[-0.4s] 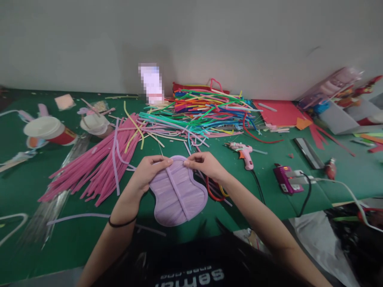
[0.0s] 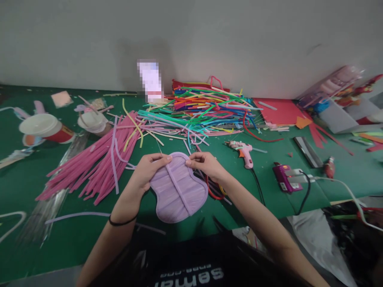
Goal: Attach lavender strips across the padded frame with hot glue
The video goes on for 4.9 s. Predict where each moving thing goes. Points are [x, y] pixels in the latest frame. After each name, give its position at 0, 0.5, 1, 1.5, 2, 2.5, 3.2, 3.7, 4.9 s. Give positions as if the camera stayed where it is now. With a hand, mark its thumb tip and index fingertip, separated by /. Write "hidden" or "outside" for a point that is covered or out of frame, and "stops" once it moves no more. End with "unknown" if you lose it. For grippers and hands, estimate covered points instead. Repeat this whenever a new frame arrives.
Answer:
lavender padded pipe-cleaner frame: [178, 189] [176, 183] [175, 184] [174, 179] [175, 174] [172, 168] [170, 162] [174, 165] [160, 151]
left hand: [174, 159]/[172, 161] [168, 155]/[166, 157] [167, 154]/[163, 157] [163, 152]/[160, 154] [161, 150]/[157, 153] [149, 144]/[149, 146] [145, 142]/[145, 142] [154, 148]/[151, 149] [155, 153]/[151, 149]
right hand: [184, 164]/[187, 165] [179, 167]/[184, 166] [179, 169]/[187, 171] [184, 165]/[187, 169] [193, 161]/[193, 164] [211, 149]/[204, 155] [194, 169]/[196, 174] [201, 153]/[207, 165] [178, 153]/[172, 151]

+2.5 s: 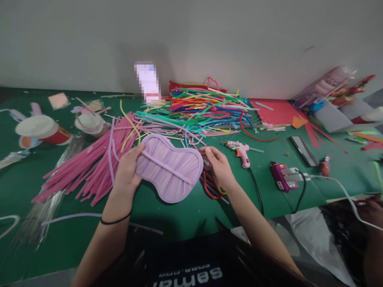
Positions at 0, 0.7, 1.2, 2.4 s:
lavender padded pipe-cleaner frame: [169, 168] [167, 163] [171, 166] [156, 151]
left hand: [146, 145]/[146, 147] [142, 143]/[142, 143] [151, 148]/[149, 150] [152, 153]/[147, 149]
right hand: [207, 148]/[201, 155] [191, 169]/[193, 174] [198, 153]/[204, 165] [174, 153]/[168, 151]

